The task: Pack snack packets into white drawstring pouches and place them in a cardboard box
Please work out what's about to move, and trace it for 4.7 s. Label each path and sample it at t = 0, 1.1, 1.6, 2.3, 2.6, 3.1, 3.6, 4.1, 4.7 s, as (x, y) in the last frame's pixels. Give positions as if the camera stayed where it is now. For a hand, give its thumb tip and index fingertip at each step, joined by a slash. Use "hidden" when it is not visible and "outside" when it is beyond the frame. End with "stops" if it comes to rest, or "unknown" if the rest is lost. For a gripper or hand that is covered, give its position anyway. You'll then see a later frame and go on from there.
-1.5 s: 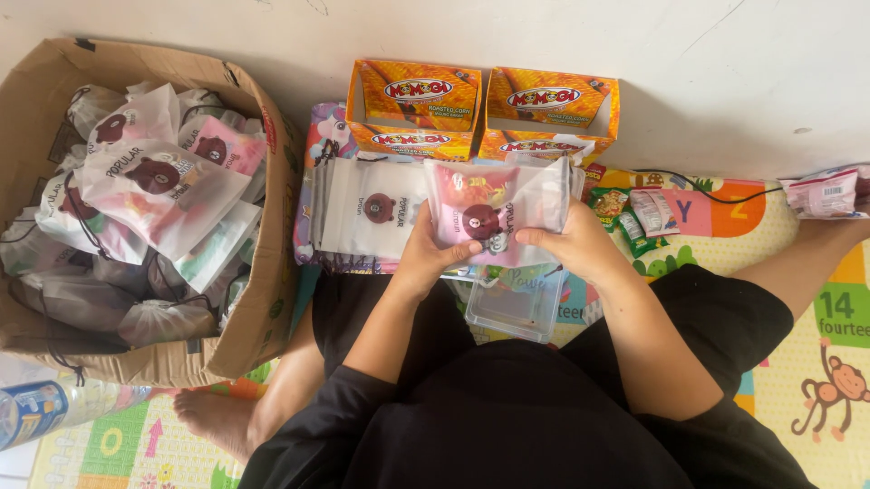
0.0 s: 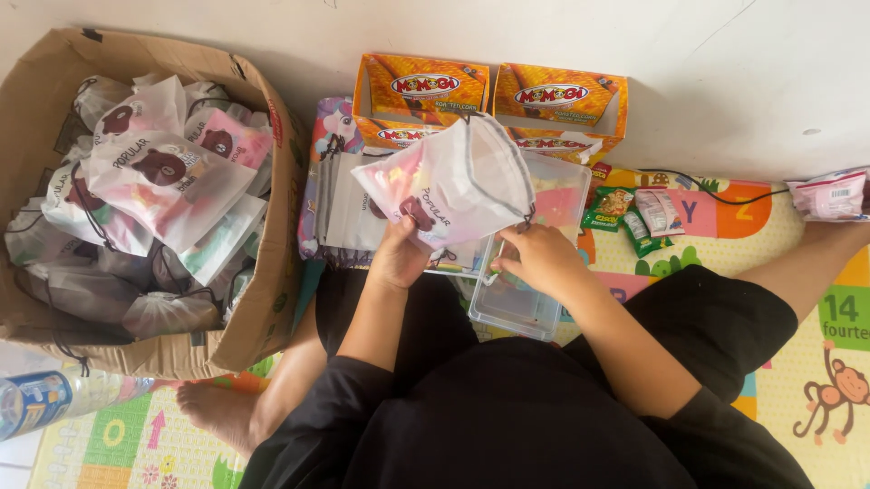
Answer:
white bear-print drawstring pouch with pink and red snacks: (446, 187) (484, 225) (494, 204) (505, 178) (503, 194) (500, 199) (494, 202) (493, 204) (483, 209)
left hand: (411, 219)/(419, 207) (466, 245)/(470, 210) (464, 229)/(469, 197) (429, 188)/(411, 150) (437, 168)/(453, 157) (434, 160)/(448, 147) (388, 166)/(400, 148) (357, 168)/(371, 154) (423, 204)/(408, 144)
right hand: (497, 266)/(502, 241) (511, 207)/(504, 211) (580, 176)/(569, 167) (566, 175)/(555, 166) (513, 191)/(500, 177) (590, 182)/(530, 153) (661, 170)/(613, 132) (686, 155)/(643, 123) (499, 203)/(505, 175)

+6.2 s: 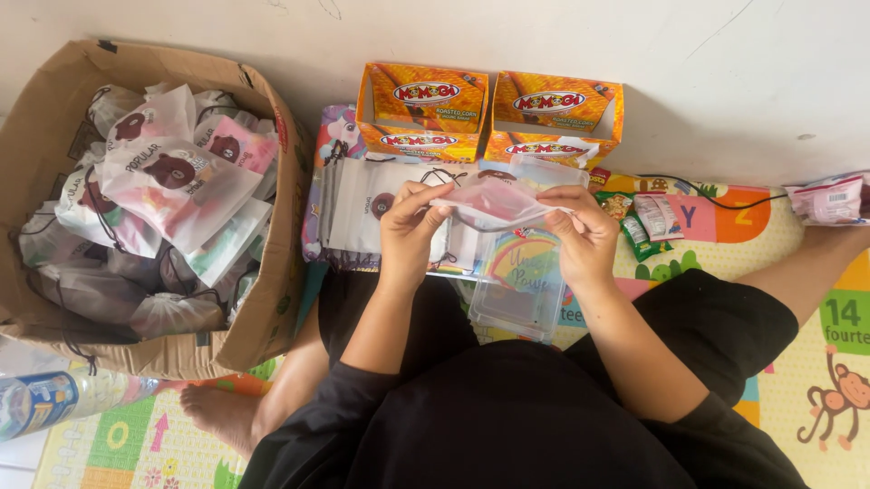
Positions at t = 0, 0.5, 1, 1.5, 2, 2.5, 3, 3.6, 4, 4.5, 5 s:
white bear-print drawstring pouch with pink and red snacks: (493, 201) (504, 205) (509, 199) (480, 197) (207, 155) (203, 141) (206, 149) stops
left hand: (453, 206)/(448, 182) (411, 184)/(432, 193) (479, 205)/(454, 173) (476, 214)/(409, 180) (225, 151)/(107, 160) (205, 128)/(108, 136) (442, 216)/(427, 205) (444, 221)/(438, 223) (464, 215)/(459, 213) stops
right hand: (548, 210)/(539, 203) (575, 203)/(563, 201) (606, 215)/(599, 180) (541, 218)/(538, 196) (545, 228)/(547, 205) (541, 237)/(540, 219) (538, 235)/(538, 216) (562, 227)/(560, 214) (659, 196)/(664, 186) (674, 208)/(687, 249) (658, 218)/(674, 236)

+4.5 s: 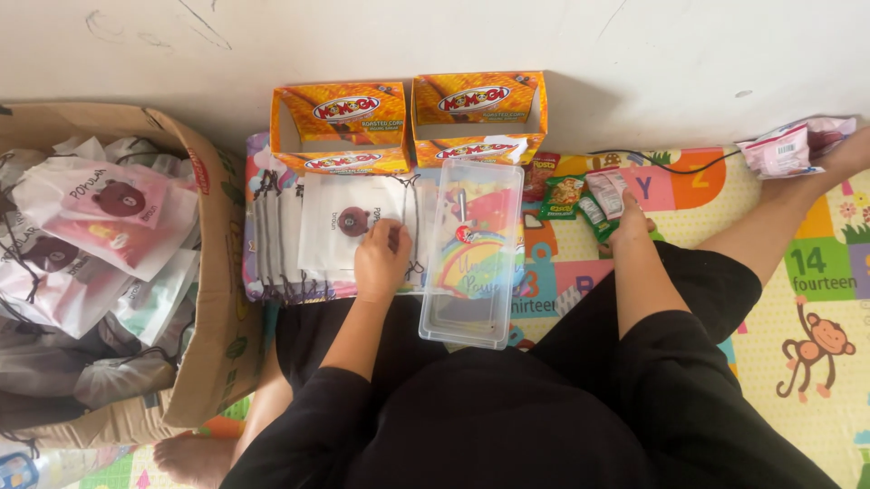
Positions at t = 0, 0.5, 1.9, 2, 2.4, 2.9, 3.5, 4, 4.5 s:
white bear-print drawstring pouch: (353, 223) (353, 223) (353, 223) (353, 223) (363, 218) (376, 209) (384, 212) (378, 217) (414, 224)
green snack packet: (598, 217) (601, 211) (472, 236) (472, 237) (488, 220) (450, 231) (442, 226) (440, 239) (396, 208)
pink Sponge snack packet: (609, 192) (614, 185) (435, 298) stops
left hand: (405, 231)/(398, 230) (402, 232)/(396, 231) (453, 243)/(423, 202) (416, 222)/(400, 202) (414, 221)/(408, 226) (405, 225)/(404, 224) (424, 242)/(411, 217) (415, 254)/(415, 209) (469, 278)/(488, 241)
right hand: (624, 186)/(645, 224) (613, 195)/(634, 210) (486, 232)/(493, 199) (483, 232)/(491, 204) (503, 215)/(527, 189) (474, 225)/(475, 198) (474, 230)/(479, 200) (460, 240)/(466, 225) (470, 244)/(456, 233)

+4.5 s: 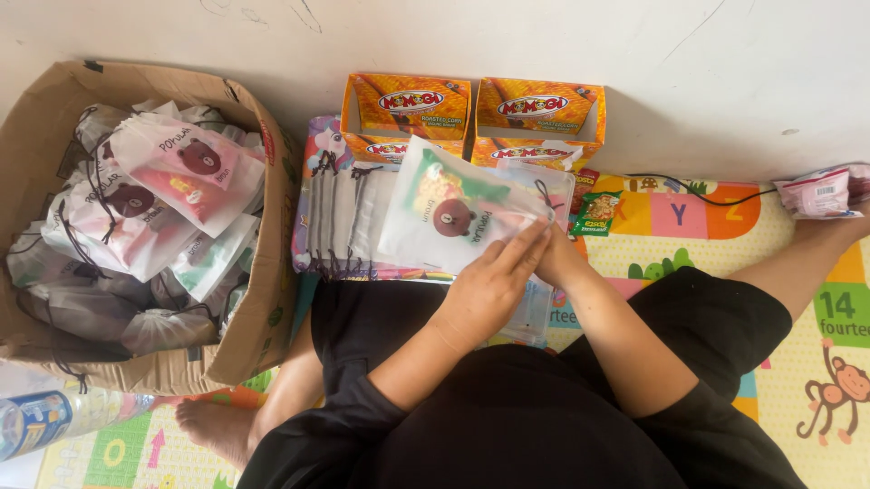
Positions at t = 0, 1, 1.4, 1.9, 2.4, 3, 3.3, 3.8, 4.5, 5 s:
white bear-print drawstring pouch: (462, 215) (436, 189) (425, 179) (458, 201) (471, 219) (484, 242) (478, 235) (490, 247) (497, 237) (503, 244)
green snack packet: (454, 194) (401, 182) (390, 180) (422, 194) (444, 202) (454, 231) (448, 229) (456, 242) (467, 231) (481, 242)
pink Sponge snack packet: (531, 256) (531, 256) (522, 249) (592, 176) (545, 223) (524, 248) (517, 233) (514, 242) (518, 236) (516, 243)
left hand: (520, 266)/(547, 230) (412, 200)/(364, 174) (406, 198)/(366, 174) (445, 221)/(407, 180) (452, 238)/(418, 190) (463, 263)/(432, 180) (449, 252)/(425, 178) (466, 273)/(460, 202) (472, 246)/(462, 212) (450, 240)/(453, 192)
right hand: (514, 240)/(501, 228) (567, 209)/(569, 185) (542, 238)/(569, 232) (666, 179)/(669, 183) (605, 200)/(609, 204) (560, 226)/(560, 218) (562, 224)/(559, 205) (522, 246)/(515, 229) (511, 246)/(506, 230) (539, 244)/(535, 230)

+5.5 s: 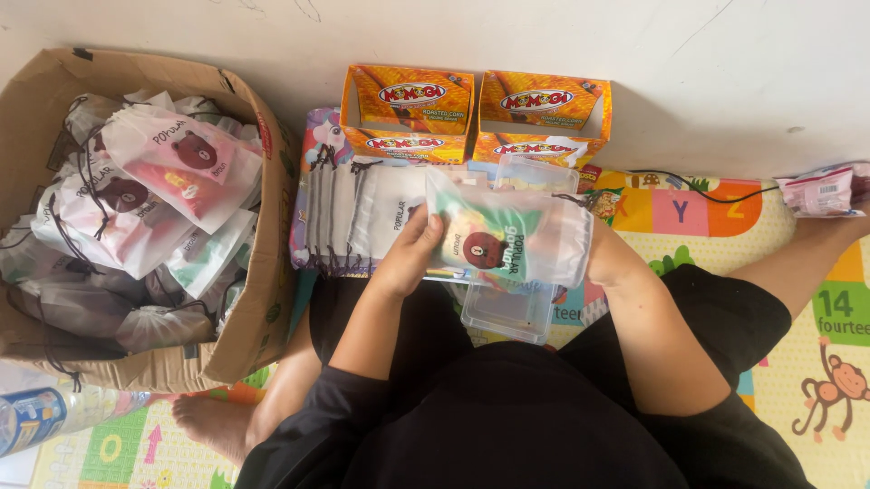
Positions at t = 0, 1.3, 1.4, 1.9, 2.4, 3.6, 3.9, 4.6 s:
white bear-print drawstring pouch: (507, 235) (494, 215) (493, 210) (492, 226) (427, 177) (465, 213) (509, 177) (538, 205)
green snack packet: (487, 234) (485, 210) (483, 210) (476, 225) (411, 192) (446, 226) (486, 199) (530, 215)
pink Sponge snack packet: (523, 242) (499, 199) (497, 191) (483, 205) (435, 164) (478, 207) (506, 166) hidden
left hand: (443, 212)/(451, 193) (471, 237)/(438, 176) (478, 235)/(456, 206) (484, 249)/(467, 205) (401, 201)/(396, 193) (432, 222)/(440, 223) (466, 216)/(468, 210) (521, 195)/(513, 159)
right hand: (527, 239)/(525, 223) (511, 224)/(510, 213) (514, 224)/(513, 211) (519, 226)/(517, 212) (561, 202)/(564, 194) (506, 226)/(494, 217) (510, 231)/(530, 179) (575, 187)/(567, 162)

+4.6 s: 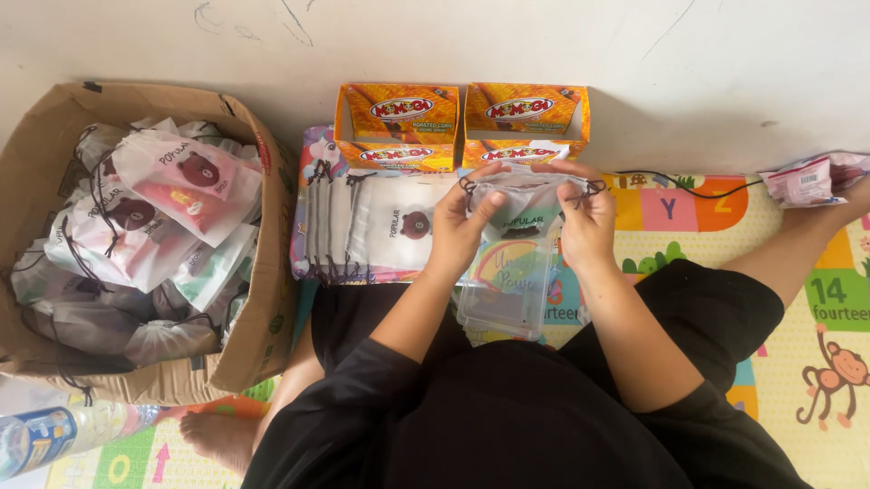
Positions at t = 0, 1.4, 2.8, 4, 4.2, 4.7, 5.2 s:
white bear-print drawstring pouch: (523, 204) (516, 206) (501, 223) (503, 214) (507, 213) (513, 221) (526, 237)
green snack packet: (517, 213) (513, 220) (501, 228) (503, 202) (507, 205) (513, 217) (523, 225)
pink Sponge snack packet: hidden hidden (498, 245) (500, 220) (504, 225) (514, 236) (523, 248)
left hand: (506, 195)/(497, 162) (383, 179)/(407, 195) (457, 197)/(449, 195) (448, 192)/(451, 195) (480, 224)/(457, 197) (496, 237)/(482, 218) (492, 233)/(472, 231)
right hand: (556, 184)/(548, 162) (687, 149)/(660, 155) (527, 242)/(527, 206) (569, 211)/(551, 216) (577, 206)/(559, 215) (580, 209)/(561, 222) (593, 206)/(568, 220)

